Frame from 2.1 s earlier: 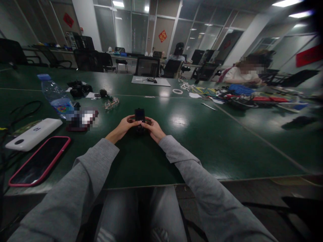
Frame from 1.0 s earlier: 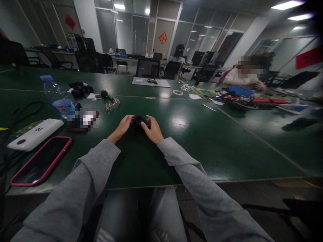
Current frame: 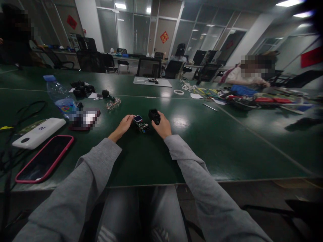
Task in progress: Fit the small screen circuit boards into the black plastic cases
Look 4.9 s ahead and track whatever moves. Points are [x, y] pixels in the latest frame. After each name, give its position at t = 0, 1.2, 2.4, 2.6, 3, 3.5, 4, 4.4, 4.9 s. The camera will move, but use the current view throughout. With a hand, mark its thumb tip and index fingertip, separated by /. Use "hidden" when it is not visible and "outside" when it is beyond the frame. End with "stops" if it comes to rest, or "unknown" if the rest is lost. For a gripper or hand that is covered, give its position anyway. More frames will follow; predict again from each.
green circuit board with small screen: [141, 124] [132, 117] [133, 114] [136, 118] [134, 115] [132, 118] [134, 120] stops
left hand: [133, 115]/[136, 117] [134, 120]/[133, 117] [132, 111]/[139, 115] [135, 114]/[144, 121] [137, 119]/[130, 114] [135, 122]/[127, 119] [137, 120]/[131, 117] [134, 119]/[130, 118] [134, 119]/[132, 119]
right hand: [153, 121]/[157, 111] [153, 117]/[154, 114] [161, 112]/[158, 112] [163, 113]/[156, 115] [153, 119]/[155, 109] [151, 123]/[152, 115] [150, 124]/[152, 115] [152, 122]/[153, 115] [156, 117]/[156, 116]

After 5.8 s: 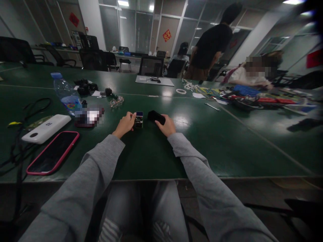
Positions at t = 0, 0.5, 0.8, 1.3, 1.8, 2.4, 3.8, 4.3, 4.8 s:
black plastic case: [156, 118] [207, 132] [275, 152] [275, 152] [275, 152] [275, 152] [275, 152] [213, 131] [175, 118]
left hand: [136, 114]/[134, 117] [133, 114]/[134, 119] [133, 115]/[134, 119] [132, 115]/[134, 121] [129, 113]/[131, 117] [130, 113]/[132, 117] [132, 115]/[134, 120] [133, 116]/[134, 120] [134, 110]/[137, 116]

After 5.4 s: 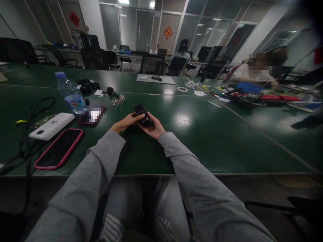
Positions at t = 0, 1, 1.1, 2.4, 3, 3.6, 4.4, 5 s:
right hand: [147, 112]/[144, 114] [146, 118]/[146, 115] stops

